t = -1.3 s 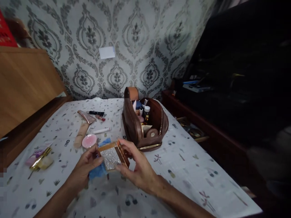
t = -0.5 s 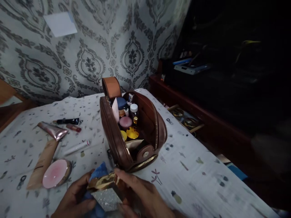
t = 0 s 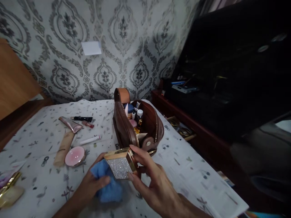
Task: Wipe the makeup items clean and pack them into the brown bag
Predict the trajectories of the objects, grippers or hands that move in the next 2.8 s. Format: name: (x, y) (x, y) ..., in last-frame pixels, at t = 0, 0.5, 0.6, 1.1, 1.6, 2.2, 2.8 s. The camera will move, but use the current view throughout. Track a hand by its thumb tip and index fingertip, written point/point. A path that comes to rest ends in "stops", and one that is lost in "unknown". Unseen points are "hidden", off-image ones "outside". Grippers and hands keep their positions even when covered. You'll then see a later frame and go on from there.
glittery gold rectangular compact: (120, 165) (144, 123) (151, 116) (146, 122) (144, 124) hidden hidden
blue cleaning cloth: (107, 183) (121, 148) (127, 143) (130, 144) stops
left hand: (110, 173)/(113, 155) (128, 136)/(129, 124) (132, 135)/(133, 123) (132, 140)/(135, 129) stops
right hand: (131, 172)/(129, 145) (151, 128)/(153, 106) (154, 120)/(156, 101) (145, 125)/(145, 119) (145, 126)/(146, 122) (151, 129)/(145, 124) (152, 132)/(143, 123)

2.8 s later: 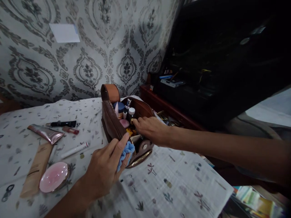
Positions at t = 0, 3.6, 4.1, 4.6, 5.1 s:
blue cleaning cloth: (126, 154) hidden (130, 154) (120, 164) (59, 181)
round jar with pink lid: (55, 177) (55, 177) (55, 177) (55, 177) (66, 169)
brown leather makeup bag: (128, 132) (135, 130) (135, 130) (133, 130) (131, 135)
right hand: (147, 133)/(136, 124) (147, 141)/(150, 145) (153, 148)/(154, 150) unknown

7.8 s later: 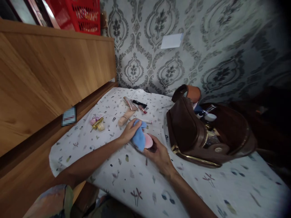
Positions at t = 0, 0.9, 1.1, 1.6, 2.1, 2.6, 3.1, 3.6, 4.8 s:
blue cleaning cloth: (139, 136) (141, 132) (147, 137) (149, 137) (150, 137) (156, 131) (215, 140) (211, 144) (208, 144)
round jar with pink lid: (148, 142) (148, 142) (154, 137) (157, 137) (159, 136) (172, 144) outside (235, 120) hidden
left hand: (143, 121)/(144, 124) (145, 123)/(144, 126) (150, 131)/(152, 125) (157, 152)/(153, 124) (154, 146)/(154, 126) (160, 130)/(164, 127) (204, 138)/(239, 131) (190, 138)/(236, 137) (194, 138)/(222, 136)
right hand: (141, 148)/(144, 134) (144, 149)/(145, 133) (153, 142)/(151, 134) (159, 136)/(151, 138) (160, 136)/(152, 136) (170, 154)/(172, 132) outside (234, 128)/(242, 118) (200, 125)/(192, 120)

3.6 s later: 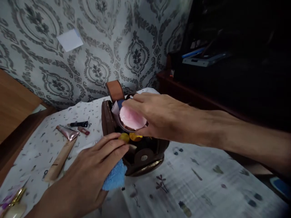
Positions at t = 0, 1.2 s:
left hand: (98, 177)/(134, 147) (104, 171)/(128, 148)
right hand: (132, 132)/(130, 119) (123, 130)/(117, 126)

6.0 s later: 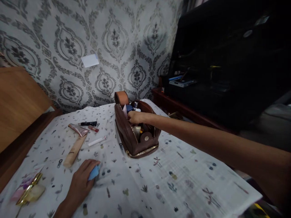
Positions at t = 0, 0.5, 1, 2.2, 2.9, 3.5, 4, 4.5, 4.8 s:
blue cleaning cloth: (94, 173) (93, 174) (95, 172) (95, 133) (96, 169) (93, 167) (96, 166) (91, 168) (97, 170)
small reddish lip gloss tube: (93, 128) (93, 128) (93, 128) hidden (106, 151) (108, 159) (111, 161) (109, 159) (112, 158)
left hand: (92, 171)/(100, 163) (91, 171)/(100, 164) (91, 175)/(99, 165) (91, 133)/(98, 129) (101, 162)/(102, 154) (93, 161)/(98, 155) (103, 167)/(99, 152) (92, 158)/(98, 156) (96, 159)/(97, 152)

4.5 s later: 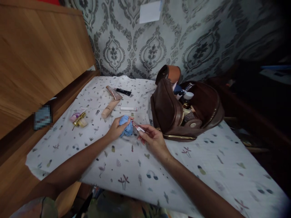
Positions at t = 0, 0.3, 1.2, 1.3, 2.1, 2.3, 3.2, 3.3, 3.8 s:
blue cleaning cloth: (126, 126) (131, 130) (130, 129) (129, 128) (128, 129) (128, 130) (145, 130) (146, 128) (150, 132)
small reddish lip gloss tube: (138, 127) (141, 127) (139, 130) (139, 129) (139, 127) (139, 128) (156, 138) (156, 138) (158, 140)
left hand: (131, 119)/(133, 120) (133, 121)/(133, 117) (136, 124)/(135, 119) (134, 123)/(134, 120) (135, 121)/(134, 123) (136, 124)/(134, 124) (154, 126)/(148, 126) (156, 124)/(149, 124) (161, 129)/(155, 128)
right hand: (138, 132)/(139, 127) (140, 131)/(141, 126) (138, 134)/(139, 130) (138, 133)/(141, 128) (142, 130)/(142, 128) (146, 127)/(143, 126) (165, 143)/(162, 133) (165, 143)/(162, 133) (162, 142)/(160, 137)

